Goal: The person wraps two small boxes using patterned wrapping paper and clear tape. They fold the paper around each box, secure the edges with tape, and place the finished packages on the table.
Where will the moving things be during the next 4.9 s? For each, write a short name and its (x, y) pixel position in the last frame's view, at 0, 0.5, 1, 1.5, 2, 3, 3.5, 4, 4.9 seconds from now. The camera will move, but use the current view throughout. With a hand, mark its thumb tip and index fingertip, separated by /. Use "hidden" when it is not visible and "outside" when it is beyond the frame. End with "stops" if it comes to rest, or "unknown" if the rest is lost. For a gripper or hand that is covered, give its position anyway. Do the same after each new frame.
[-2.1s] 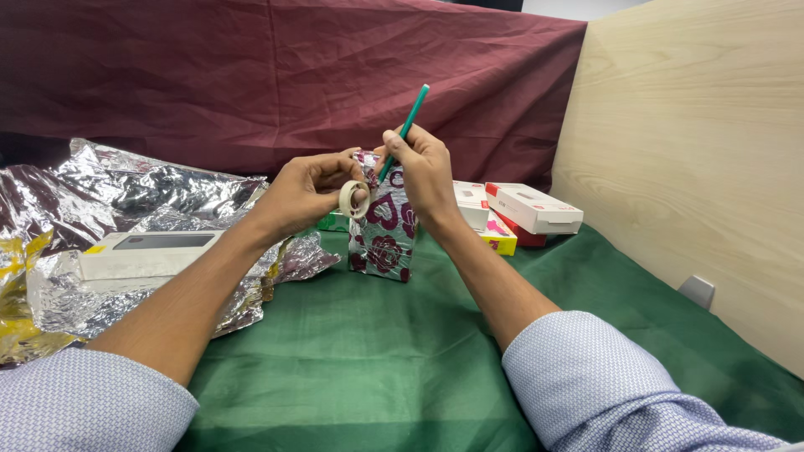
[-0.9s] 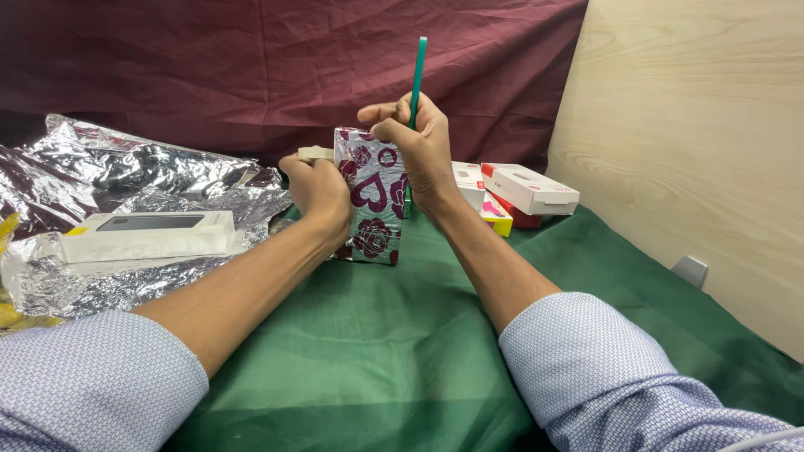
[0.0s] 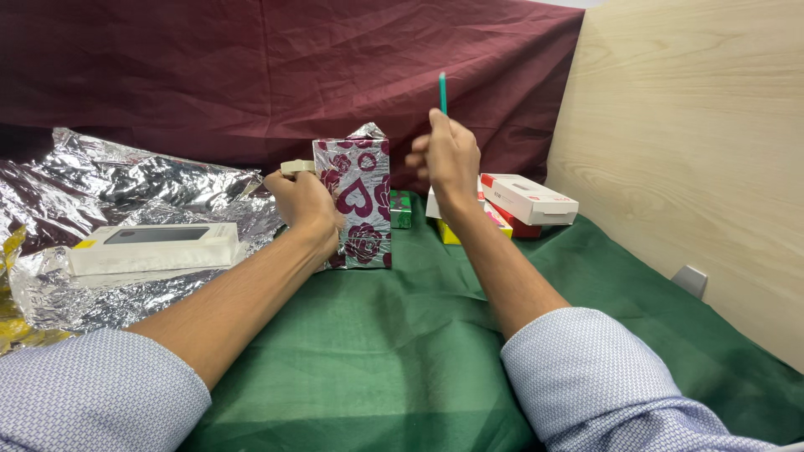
box wrapped in maroon heart-patterned foil: (356, 203) (360, 203) (369, 223) (372, 214) (360, 214) stops
roll of clear tape: (298, 167) (302, 151) (333, 140) (424, 197) (437, 252) stops
teal pen: (445, 110) (415, 249) stops
left hand: (306, 175)/(302, 175) (303, 146)/(319, 153) (351, 159)/(368, 168) (322, 161)/(343, 170) (309, 170)/(335, 174) (392, 161)/(382, 151) (391, 161)/(384, 151) (387, 159)/(358, 118) (383, 157)/(368, 151)
right hand: (427, 117)/(423, 146) (394, 188)/(394, 191) (355, 181)/(353, 148) (419, 201)/(436, 195) (413, 153)/(396, 147) (396, 147)/(394, 150) (394, 143)/(392, 145) (396, 148)/(395, 146) (387, 154)/(376, 150)

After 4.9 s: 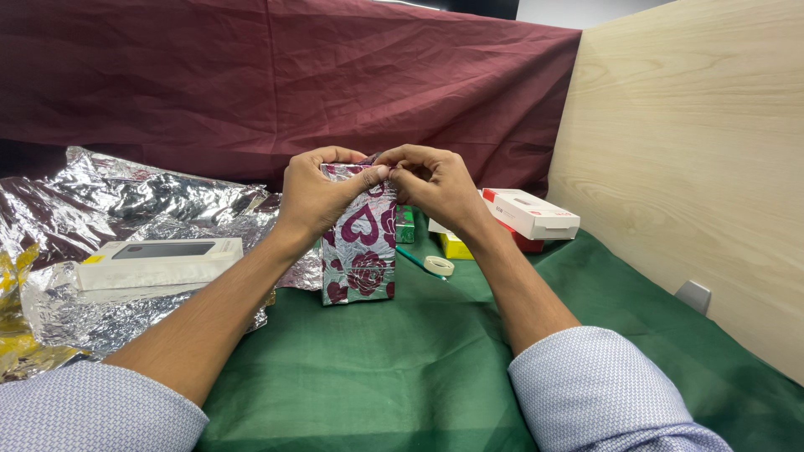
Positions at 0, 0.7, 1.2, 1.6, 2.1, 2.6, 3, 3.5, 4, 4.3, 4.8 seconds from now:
box wrapped in maroon heart-patterned foil: (359, 234) (359, 236) (359, 237) (358, 226) (366, 231) (368, 230) (368, 232) (369, 232) (379, 245) (380, 247) (379, 252)
roll of clear tape: (438, 266) (438, 266) (438, 266) (438, 266) (438, 266) (438, 266) (430, 265) (422, 232) (417, 149) (428, 154) (409, 161)
left hand: (384, 173)/(369, 167) (384, 176)/(379, 168) (386, 180)/(384, 168) (383, 171)/(369, 153) (387, 175)/(384, 164) (387, 173)/(387, 167) (388, 176)/(387, 168) (388, 177)/(388, 168) (397, 185)/(397, 180) (403, 186)/(402, 180) (409, 191)/(414, 174)
right hand: (388, 170)/(377, 165) (393, 172)/(390, 133) (392, 178)/(383, 167) (398, 176)/(391, 162) (402, 179)/(397, 163) (433, 231)/(436, 228) (439, 269)/(438, 253) (426, 232)/(426, 233) (439, 129)/(425, 142) (425, 133)/(414, 133) (400, 143)/(407, 136)

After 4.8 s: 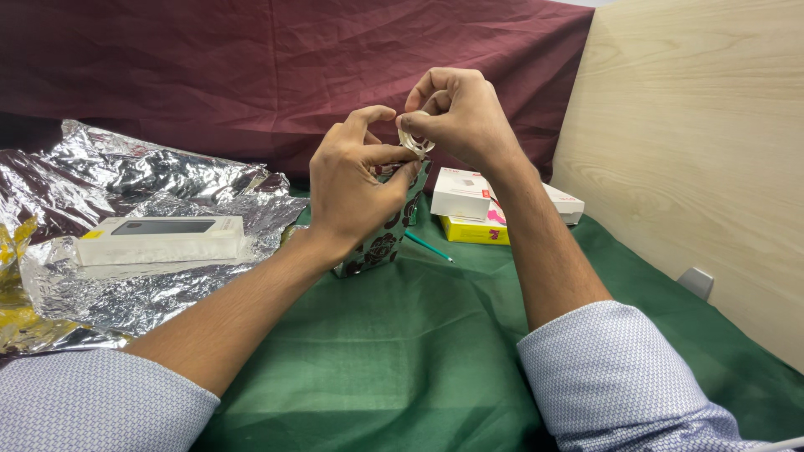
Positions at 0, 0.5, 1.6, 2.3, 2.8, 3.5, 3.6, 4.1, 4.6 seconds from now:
box wrapped in maroon heart-patterned foil: (383, 230) (380, 224) (375, 217) (366, 216) (362, 210) (364, 208) stops
roll of clear tape: (417, 134) (420, 137) (432, 174) (405, 184) (398, 181) (392, 181) (393, 180) (397, 172) (388, 173)
teal pen: (427, 246) (427, 246) (427, 246) (427, 246) (426, 243) (459, 147) (460, 137) (449, 124) (451, 120)
left hand: (414, 168)/(420, 151) (411, 161)/(416, 150) (398, 149)/(396, 145) (400, 141)/(383, 143) (399, 152)/(392, 144) (377, 167)/(370, 138) (384, 171)/(376, 142) (386, 175)/(376, 160) (389, 171)/(383, 158)
right hand: (406, 119)/(413, 111) (411, 121)/(416, 119) (412, 155)/(418, 154) (417, 160)/(403, 160) (430, 245)/(448, 247) (451, 142)/(444, 152) (452, 130)/(437, 140) (430, 118)/(422, 132) (427, 116)/(421, 135)

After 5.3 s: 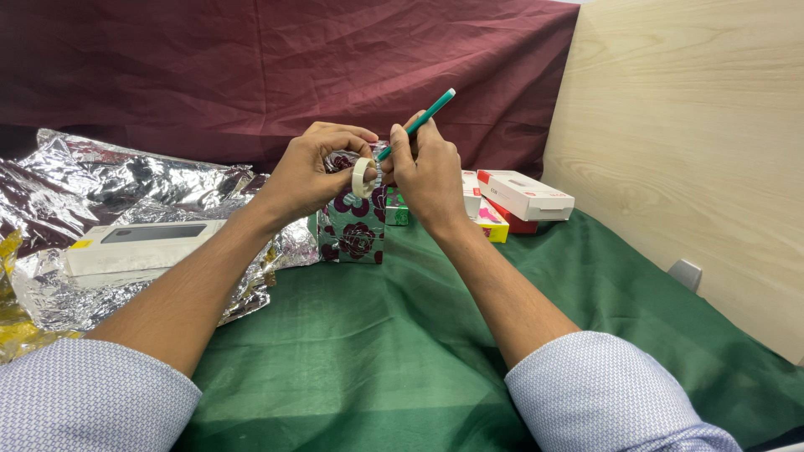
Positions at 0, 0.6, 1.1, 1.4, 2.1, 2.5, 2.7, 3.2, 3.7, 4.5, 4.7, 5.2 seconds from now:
box wrapped in maroon heart-patterned foil: (353, 210) (347, 211) (353, 205) (354, 205) (393, 252) (386, 272) (386, 272) (386, 272) (385, 272) (356, 207) (336, 183) (347, 184)
roll of clear tape: (364, 177) (355, 183) (339, 216) (347, 218) (271, 154) (298, 163) (317, 165) (339, 174) (463, 247) (456, 261) stops
teal pen: (416, 124) (432, 145) (391, 151) (396, 152) (396, 188) hidden hidden hidden hidden (387, 253) stops
box wrapped in green patterned foil: (396, 210) (396, 210) (396, 210) (396, 210) (396, 210) (396, 210) (396, 210) (396, 210) (396, 210) (396, 210) (396, 210) (345, 208)
left hand: (385, 175)/(376, 165) (373, 185)/(367, 167) (345, 207)/(359, 198) (348, 217)/(357, 205) (279, 157)/(286, 161) (300, 171)/(316, 185) (317, 174)/(333, 191) (339, 179)/(347, 202) (360, 227)/(341, 251) (328, 189)/(325, 203) (307, 176)/(308, 188) (339, 194)/(311, 186)
right hand: (395, 126)/(395, 139) (421, 143)/(411, 160) (391, 154)/(393, 181) (372, 149)/(369, 174) (383, 191)/(390, 213) (404, 229)/(413, 239) (403, 224)/(415, 228) (344, 194)/(343, 184) (445, 244)/(466, 233) (384, 221)/(406, 168) (380, 208)/(400, 174) (364, 213)/(380, 208)

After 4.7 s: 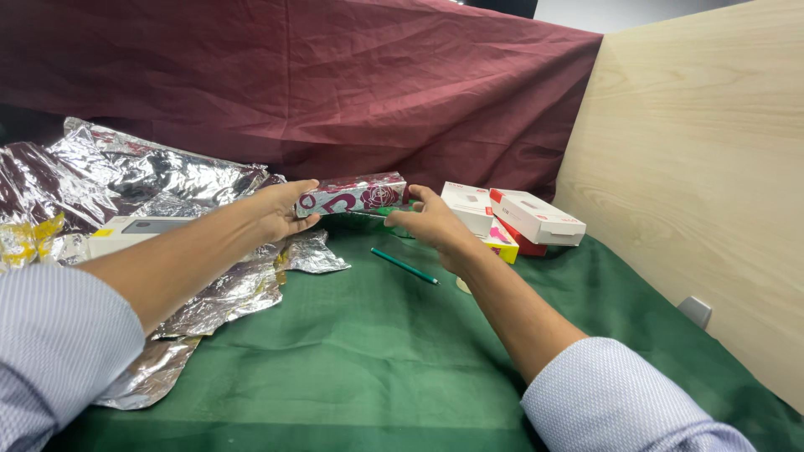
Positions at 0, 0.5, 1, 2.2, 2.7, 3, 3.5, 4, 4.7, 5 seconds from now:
box wrapped in maroon heart-patterned foil: (353, 196) (364, 196) (368, 190) stops
white 65W charger box: (467, 207) (467, 207) (467, 207) (450, 193) (363, 205) (397, 201) (467, 210) (473, 213) stops
long white box with dark product picture: (144, 232) (144, 232) (144, 232) (144, 232) (144, 232) (144, 232) (144, 232) (176, 250) (207, 232) (219, 223)
small silver and yellow foil sheet: (220, 282) (220, 282) (220, 282) (220, 282) (220, 282) (220, 282) (220, 282) (220, 282) (225, 266) (240, 254)
large silver foil sheet: (136, 183) (136, 183) (136, 183) (136, 183) (136, 183) (136, 183) (136, 183) (136, 183) (82, 225) (84, 223)
box wrapped in green patterned foil: (392, 220) (356, 219) (364, 216) stops
left hand: (318, 183)/(318, 195) (348, 203)/(321, 193) (348, 211)/(325, 205) (388, 229)/(380, 229) (358, 193)/(353, 196) (351, 186)/(348, 198) (321, 214)/(317, 206) (219, 247)/(239, 214) (259, 228)/(271, 189) (269, 215)/(283, 176)
right hand: (389, 220)/(410, 187) (372, 224)/(388, 220) (378, 220)/(409, 215) (437, 195)/(490, 190) (374, 214)/(419, 174) (443, 190)/(431, 207) (489, 197)/(501, 209) (371, 243)/(370, 241) (278, 235)/(294, 240) (302, 217)/(305, 226)

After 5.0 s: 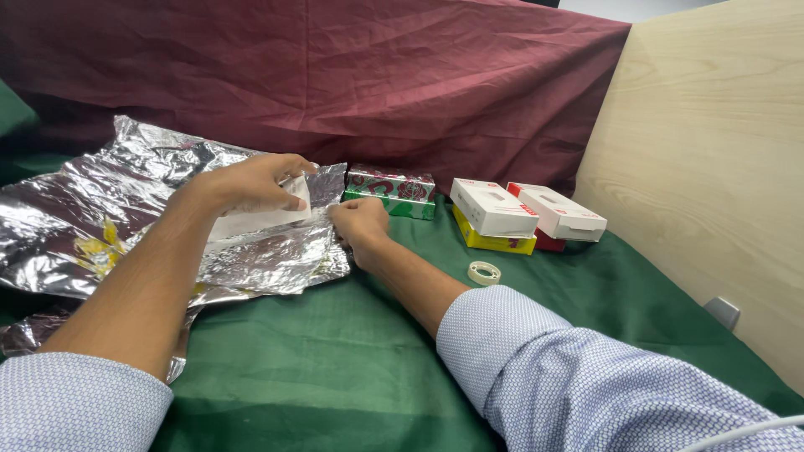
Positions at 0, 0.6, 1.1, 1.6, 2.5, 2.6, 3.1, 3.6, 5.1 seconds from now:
long white box with dark product picture: (254, 213) (291, 200) (326, 219) (347, 216) (381, 224) (380, 231) (393, 246) (394, 252) (397, 267)
small silver and yellow foil sheet: (270, 245) (296, 234) (338, 241) (357, 232) (391, 241) (390, 246) (401, 265) (404, 251) (404, 251)
large silver foil sheet: (132, 211) (144, 211) (158, 213) (158, 213) (163, 202) (163, 202) (177, 216) stops
left hand: (298, 208)/(312, 170) (330, 208)/(341, 161) (370, 231)/(366, 151) (291, 144)/(285, 174) (278, 240)/(261, 222) (282, 247)/(261, 223) (374, 243)/(365, 214) (365, 276)/(387, 220) (378, 285)/(386, 233)
right hand: (329, 210)/(332, 219) (357, 197)/(359, 198) (385, 179)/(360, 200) (387, 199)/(377, 209) (426, 202)/(416, 206) (426, 207)/(414, 210) (428, 217)/(424, 227) (430, 216)/(428, 225) (444, 211)/(446, 204)

